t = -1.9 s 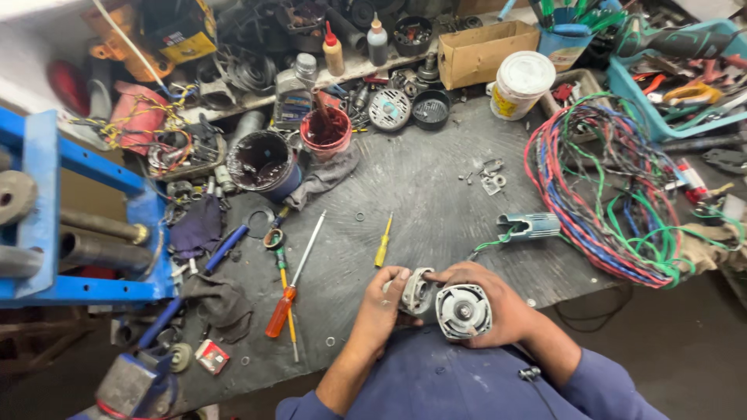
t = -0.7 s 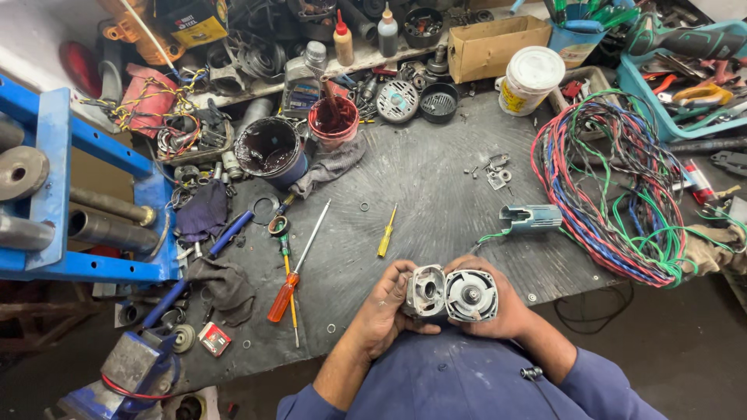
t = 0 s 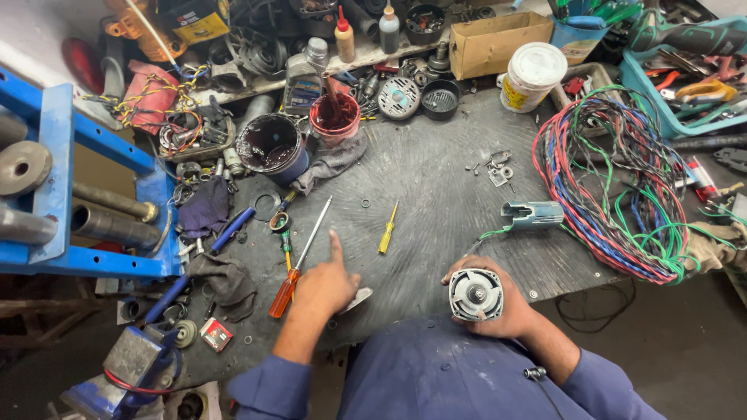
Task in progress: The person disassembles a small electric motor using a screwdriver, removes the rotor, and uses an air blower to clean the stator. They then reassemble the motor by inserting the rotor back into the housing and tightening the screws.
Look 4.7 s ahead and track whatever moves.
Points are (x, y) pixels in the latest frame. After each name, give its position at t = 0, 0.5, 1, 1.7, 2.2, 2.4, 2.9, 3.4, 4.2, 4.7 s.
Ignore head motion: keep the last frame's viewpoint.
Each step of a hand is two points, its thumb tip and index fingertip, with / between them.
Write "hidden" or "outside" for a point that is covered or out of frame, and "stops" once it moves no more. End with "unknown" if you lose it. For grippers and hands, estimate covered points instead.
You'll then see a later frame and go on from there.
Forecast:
silver metal gear head: (357, 297) (376, 260) (454, 297) (467, 278) (552, 263) (592, 281) (550, 285) (525, 264) (529, 274) (529, 274)
teal grinder motor body: (475, 294) (461, 291) (462, 296) (464, 304) (507, 276) (534, 282) (514, 286) (486, 265) (476, 251) (476, 251)
teal vented rear cover: (532, 216) (532, 216) (532, 216) (532, 216) (532, 216) (532, 216) (532, 216) (532, 216) (542, 229) (549, 230)
left hand: (357, 280)/(329, 236) (394, 265)/(375, 212) (449, 341)/(482, 253) (480, 344)/(468, 228) (540, 294)/(535, 236) (563, 292)/(563, 242) (556, 295)/(573, 246) (536, 273)/(555, 230) (528, 153)/(524, 144) (520, 154)/(513, 152)
right hand: (458, 322)/(457, 275) (453, 317)/(451, 269) (441, 328)/(441, 264) (467, 315)/(463, 257) (653, 240)/(592, 197) (654, 225)/(604, 205) (599, 248)/(562, 243) (593, 234)/(560, 225) (615, 227)/(614, 210) (623, 206)/(622, 195)

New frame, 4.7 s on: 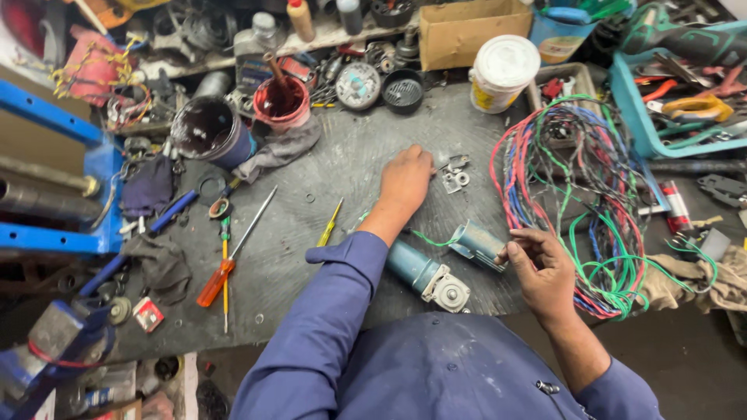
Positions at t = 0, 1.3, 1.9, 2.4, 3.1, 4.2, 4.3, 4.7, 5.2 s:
long orange-handled screwdriver: (226, 265) (226, 265) (257, 251) (385, 389) outside (532, 382) (533, 381) (530, 375) (528, 374)
small metal screw: hidden hidden hidden hidden (306, 411) (452, 335) (452, 335) (451, 335) hidden
left hand: (433, 172)/(426, 168) (323, 217)/(325, 209) (201, 307)/(198, 302) (247, 408)/(244, 402) (299, 410)/(307, 406) (450, 338)/(453, 341) (450, 338)/(453, 342) (452, 343)/(453, 349) (520, 401)/(527, 373)
right hand: (511, 248)/(514, 235) (466, 326)/(469, 309) outside/(312, 398) outside outside outside outside/(569, 419) outside/(567, 418) outside

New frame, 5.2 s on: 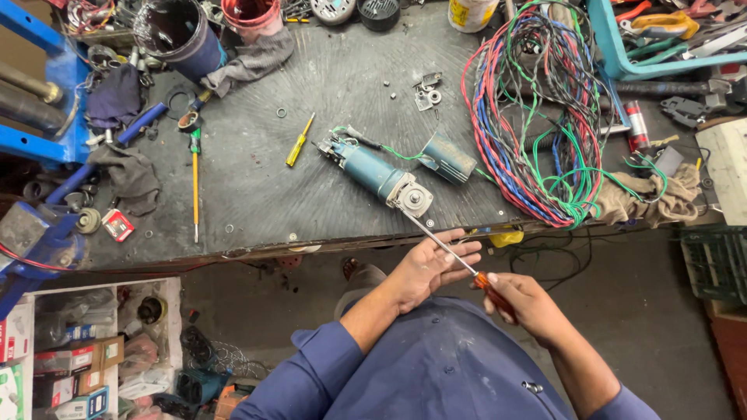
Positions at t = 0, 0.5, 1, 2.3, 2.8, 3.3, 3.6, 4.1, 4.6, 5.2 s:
teal grinder motor body: (368, 169) (368, 169) (368, 169) (353, 159) stops
long orange-handled screwdriver: (479, 278) (480, 273) (480, 272) (477, 271) (472, 268) (472, 265) (464, 269) (468, 269) (471, 265) (465, 271)
left hand: (451, 255)/(461, 236) (455, 245)/(456, 246) (451, 242)/(458, 241) (393, 215)/(389, 161) (387, 209)/(384, 158) stops
right hand: (489, 279)/(477, 288) (486, 295)/(497, 278) (488, 303)/(502, 278) (483, 288)/(487, 273) (479, 285)/(489, 269) (478, 282)/(490, 272) (476, 276)/(472, 277) (472, 284)/(480, 272) (475, 282)/(487, 268) (469, 288)/(481, 272)

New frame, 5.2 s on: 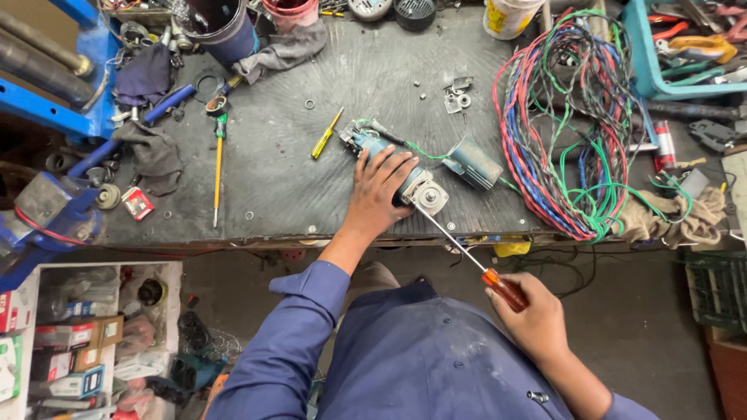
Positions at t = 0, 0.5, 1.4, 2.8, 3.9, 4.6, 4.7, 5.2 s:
silver metal gear head: (427, 194) (426, 195) (425, 194) (421, 192) (414, 188) (418, 187) (420, 186) (414, 179)
teal grinder motor body: (381, 157) (379, 160) (376, 157) (377, 151) (379, 145) (379, 145) (378, 142) (366, 125)
long orange-handled screwdriver: (489, 276) (484, 280) (484, 273) (487, 268) (469, 270) (476, 266) (474, 267) (472, 255)
left hand: (410, 210)/(415, 160) (409, 211)/(413, 162) (407, 209)/(411, 160) (407, 205)/(412, 157) (406, 200)/(408, 150) (407, 199)/(410, 150) (406, 198)/(409, 148) (399, 186)/(404, 132)
right hand: (492, 294)/(504, 279) (488, 294)/(494, 286) (484, 286)/(488, 277) (485, 281)/(493, 271) (481, 270)/(468, 280) (473, 274)/(478, 269) (476, 271)/(474, 275) (470, 267)/(477, 261)

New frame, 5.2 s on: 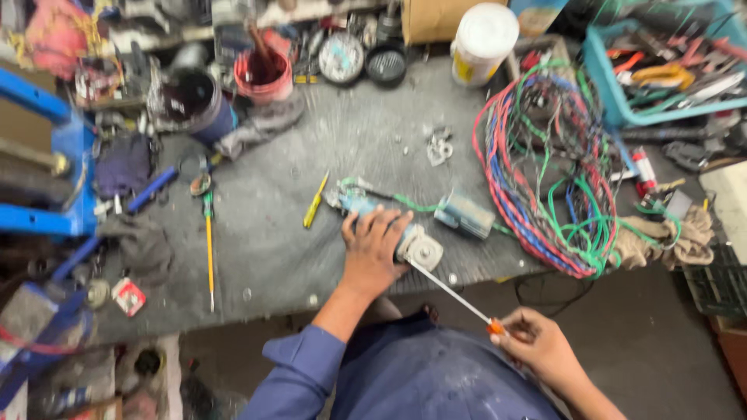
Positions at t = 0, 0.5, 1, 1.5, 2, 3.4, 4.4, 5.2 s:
silver metal gear head: (421, 250) (415, 251) (408, 254) (394, 277) (412, 266) stops
teal grinder motor body: (371, 217) (365, 217) (362, 219) (353, 246) (353, 222) (366, 224) stops
long orange-handled screwdriver: (494, 325) (474, 318) (471, 325) (512, 347) (486, 327) (486, 339) (532, 356) (532, 345)
small metal screw: hidden hidden hidden hidden hidden (411, 244) (449, 289) (450, 269)
left hand: (409, 266)/(409, 217) (380, 255)/(394, 214) (377, 258)/(391, 209) (365, 284)/(381, 232) (384, 253)/(385, 226) (402, 240)/(409, 240) (448, 295)/(453, 290) (462, 288)/(463, 276)
right hand: (494, 340)/(499, 331) (472, 328)/(481, 310) (476, 334)/(475, 338) (519, 354)/(507, 356) (484, 339)/(482, 332) (488, 356)/(493, 338) (542, 365)/(529, 354) (538, 356)/(525, 347)

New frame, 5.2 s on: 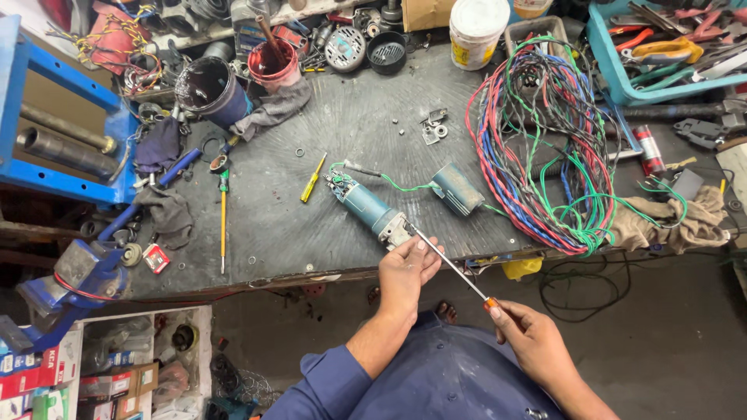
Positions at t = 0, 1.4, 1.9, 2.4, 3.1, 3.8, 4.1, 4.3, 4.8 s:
long orange-handled screwdriver: (490, 303) (487, 297) (483, 295) (488, 290) (484, 293) stops
left hand: (421, 244)/(427, 236) (427, 257)/(427, 243) (457, 273)/(469, 266) (455, 264)/(460, 254) (458, 267)/(472, 256) (451, 264)/(460, 255) (450, 257)/(454, 258) (442, 261)/(451, 252) (416, 246)/(411, 241)
right hand: (493, 312)/(486, 308) (487, 312)/(495, 306) (488, 301)/(483, 299) (499, 315)/(508, 298) (503, 310)/(507, 306) (492, 307)/(490, 304) (489, 320)/(503, 303) (492, 307)/(494, 297) (494, 309)/(497, 289)

